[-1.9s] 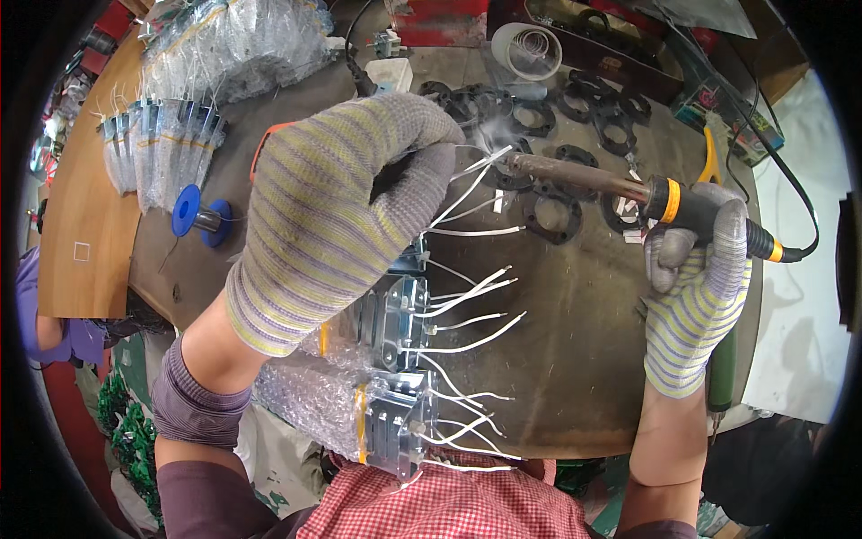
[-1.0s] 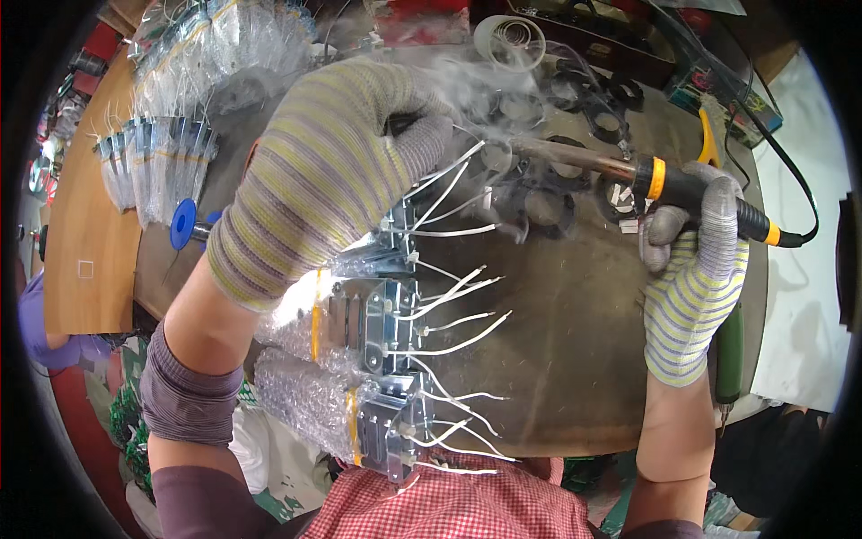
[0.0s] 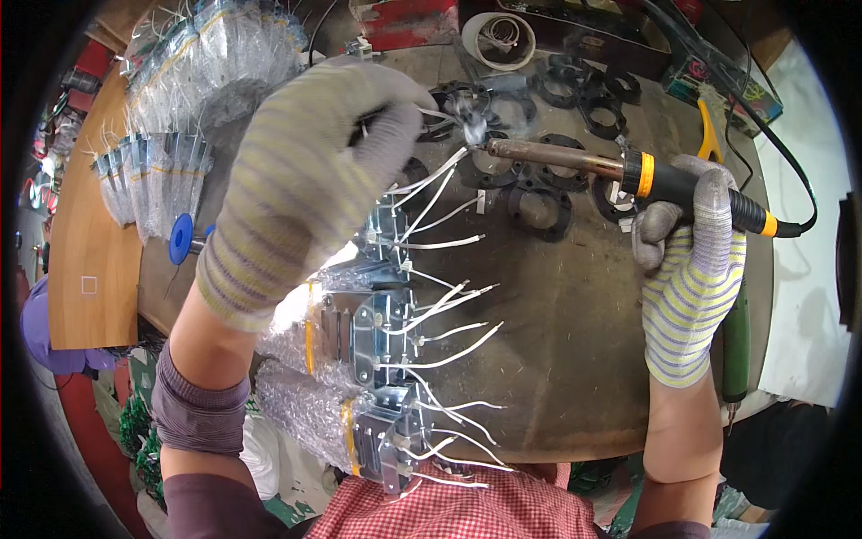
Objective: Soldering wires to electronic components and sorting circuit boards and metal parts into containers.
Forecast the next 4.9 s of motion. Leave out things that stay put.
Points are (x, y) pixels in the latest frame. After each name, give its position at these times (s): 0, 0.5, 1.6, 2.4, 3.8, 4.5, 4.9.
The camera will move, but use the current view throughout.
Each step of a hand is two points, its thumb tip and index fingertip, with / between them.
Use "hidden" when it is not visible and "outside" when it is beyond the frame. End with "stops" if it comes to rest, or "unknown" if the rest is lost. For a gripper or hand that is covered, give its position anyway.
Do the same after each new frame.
black and orange soldering iron: (636, 174) (654, 185) (630, 192) (728, 246) (735, 261) (734, 246) (718, 262)
thin piece of solder wire: (439, 115) (447, 196) (472, 183) (457, 241) (463, 284) (418, 237) (463, 291)
left hand: (405, 119)/(411, 101) (392, 199)/(403, 189) (425, 170)/(434, 162) (394, 267)/(393, 252) (398, 316)/(402, 302) (378, 272)/(372, 261) (406, 294)/(410, 285)
right hand: (718, 166)/(675, 165) (730, 164)/(692, 163) (709, 161)/(675, 167) (820, 242)/(771, 209) (825, 266)/(786, 240) (807, 235)/(776, 215) (799, 256)/(771, 205)

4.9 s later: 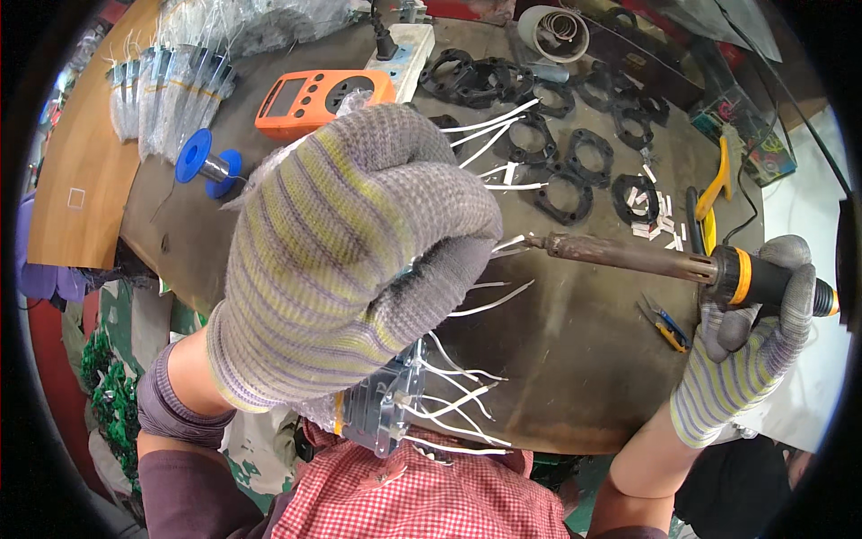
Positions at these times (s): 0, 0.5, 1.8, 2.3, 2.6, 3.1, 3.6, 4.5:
black and orange soldering iron: (725, 274) (727, 271) (710, 288) (718, 286) (746, 283) (749, 329) (740, 322) (737, 317)
thin piece of solder wire: (509, 243) (515, 238) (517, 291) (520, 291) (506, 323) (475, 386) (479, 372) (415, 358)
left hand: (444, 237)/(459, 224) (447, 241)/(459, 226) (443, 291)/(460, 273) (445, 283)/(460, 268) (324, 262)/(341, 224) (410, 395)/(423, 389) (406, 381)/(429, 372) (352, 361)/(367, 368)
right hand: (797, 281)/(777, 235) (756, 303)/(792, 240) (728, 315)/(788, 258) (747, 316)/(786, 261) (799, 311)/(815, 257) (821, 320)/(786, 302) (814, 306)/(777, 292) (812, 306)/(780, 276)

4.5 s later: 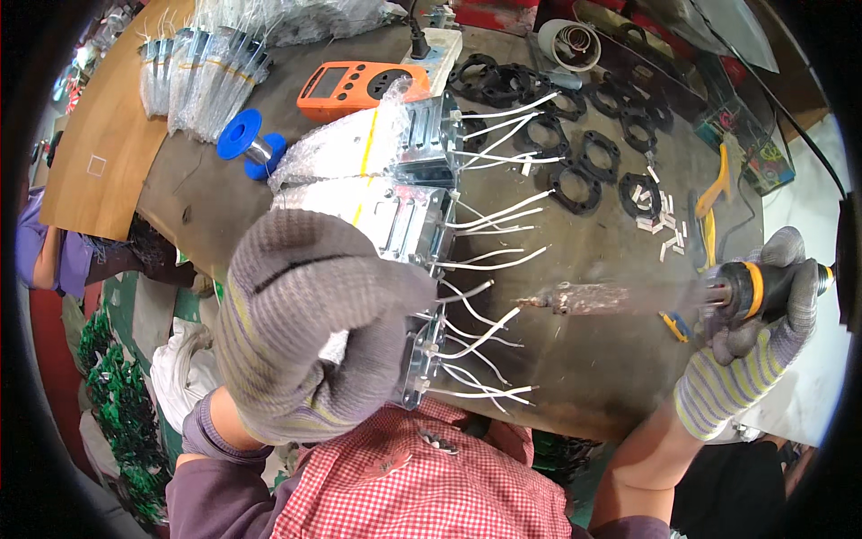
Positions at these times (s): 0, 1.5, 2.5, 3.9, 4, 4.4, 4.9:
black and orange soldering iron: (735, 291) (711, 262) (726, 281) (678, 290) (678, 286) (683, 294) (682, 287)
thin piece of solder wire: (451, 299) (434, 319) (507, 380) (514, 396) (518, 395) (519, 390) (500, 415)
left hand: (389, 305)/(408, 303) (382, 337)/(388, 278) (440, 380)/(464, 387) (444, 416)/(477, 418) (460, 416)/(490, 418) (455, 415)/(488, 413) (444, 426)/(476, 422)
right hand: (805, 276)/(772, 252) (768, 227)/(753, 194) (757, 296)/(781, 224) (745, 223)/(718, 226) (743, 221)/(716, 221) (747, 251)/(717, 238) (749, 227)/(718, 221)

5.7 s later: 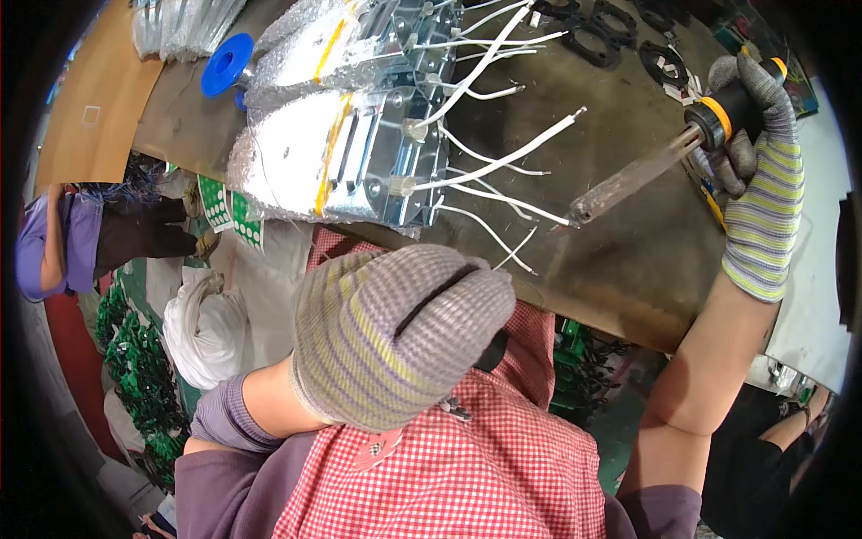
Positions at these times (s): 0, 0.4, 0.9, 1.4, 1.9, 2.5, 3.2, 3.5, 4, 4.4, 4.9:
black and orange soldering iron: (702, 127) (688, 123) (686, 125) (691, 146) (669, 145) (671, 139) (696, 134) (691, 129) (682, 130) (690, 126) (710, 121)
thin piece of solder wire: (512, 253) (521, 247) (520, 244) (514, 284) (513, 281) (510, 271) (441, 78) hidden hidden hidden hidden
left hand: (451, 351)/(473, 278) (462, 362)/(498, 282) (467, 302)/(480, 295) (456, 325)/(479, 311) (455, 320)/(472, 307) (446, 343)/(484, 286) (364, 93)/(373, 11) (506, 149)/(526, 117) (498, 145)/(532, 121) (496, 162)/(514, 143) (493, 167)/(513, 136)
right hand: (748, 69)/(727, 74) (736, 60)/(705, 67) (734, 58)/(703, 67) (743, 82)/(708, 70) (710, 64)/(683, 72) (716, 59)/(691, 64) (752, 90)/(729, 90) (750, 74)/(726, 91) (749, 63)/(731, 84) (743, 65)/(721, 91) (767, 67)/(745, 91)

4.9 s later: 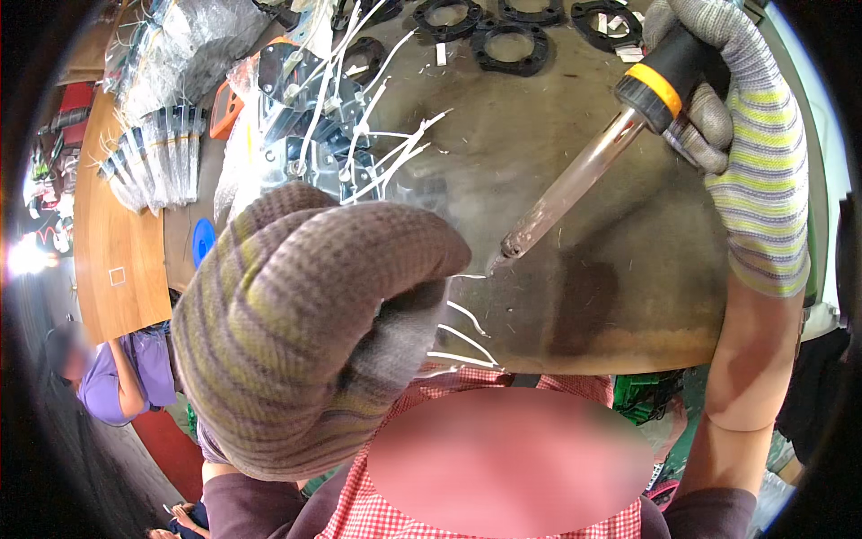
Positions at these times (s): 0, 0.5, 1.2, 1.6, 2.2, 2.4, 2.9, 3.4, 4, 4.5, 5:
black and orange soldering iron: (646, 101) (652, 95) (641, 74) (646, 93) (645, 84) (645, 88) (660, 91) (651, 62) (630, 60) (624, 64) (631, 69)
thin piece of solder wire: hidden (269, 156) (374, 146) (375, 158) (389, 150) (376, 154) (379, 146) (384, 98) (409, 97) (413, 98) (405, 102)
left hand: (408, 291)/(402, 270) (236, 206)/(190, 141) (303, 182)/(299, 128) (309, 199)/(295, 148) (319, 202)/(320, 150) (317, 200)/(313, 148) (317, 200)/(312, 144) (322, 132)/(323, 97) (345, 114)/(365, 91) (347, 116)/(373, 91) (340, 125)/(363, 94)
right hand: outside/(678, 28) outside/(659, 26) outside/(693, 11) (749, 33)/(698, 26) (745, 42)/(718, 15) (744, 37)/(715, 14) (757, 45)/(726, 30) (753, 24)/(708, 13) (727, 7)/(677, 13) (721, 2)/(674, 5) (732, 20)/(695, 14)

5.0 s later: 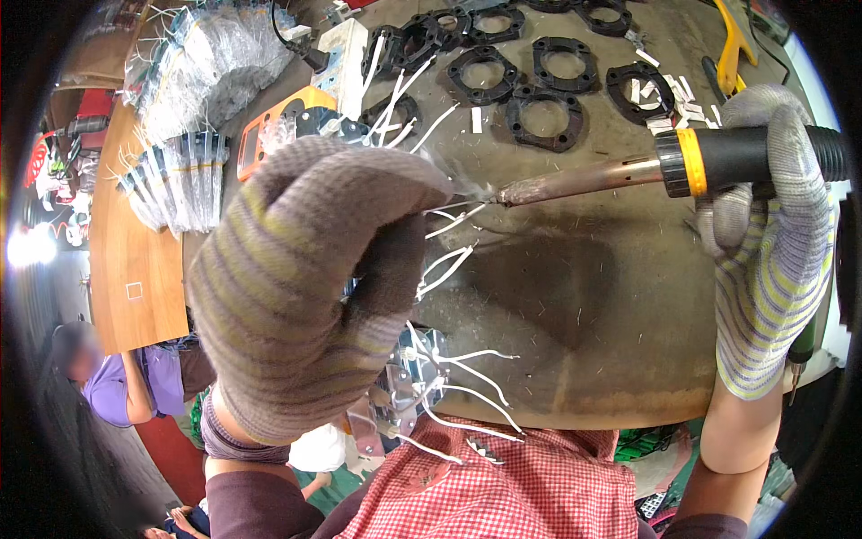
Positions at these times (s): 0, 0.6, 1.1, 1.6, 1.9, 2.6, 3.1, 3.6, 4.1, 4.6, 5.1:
black and orange soldering iron: (677, 163) (671, 175) (658, 173) (656, 171) (680, 168) (708, 164) (801, 204) (710, 74) outside outside outside
thin piece of solder wire: (458, 205) hidden hidden hidden hidden (278, 272) (231, 249) (207, 242) (187, 267) (175, 283) hidden
blue solder spool: hidden hidden hidden (239, 296) (239, 296) (239, 296) (239, 296) (239, 296) (239, 296) (243, 294) (210, 130)
left hand: (387, 219)/(416, 197) (371, 247)/(396, 215) (380, 239)/(395, 212) (392, 233)/(417, 208) (358, 234)/(369, 210) (239, 302)/(201, 292) (198, 295)/(173, 274) (170, 291)/(149, 270) (157, 195)/(154, 181) (276, 301)/(242, 255) (223, 135)/(197, 117)
right hand: (787, 128)/(748, 105) (784, 135)/(744, 117) (778, 121)/(722, 110) (783, 135)/(726, 117) (796, 153)/(757, 110) (788, 101)/(735, 88) unknown

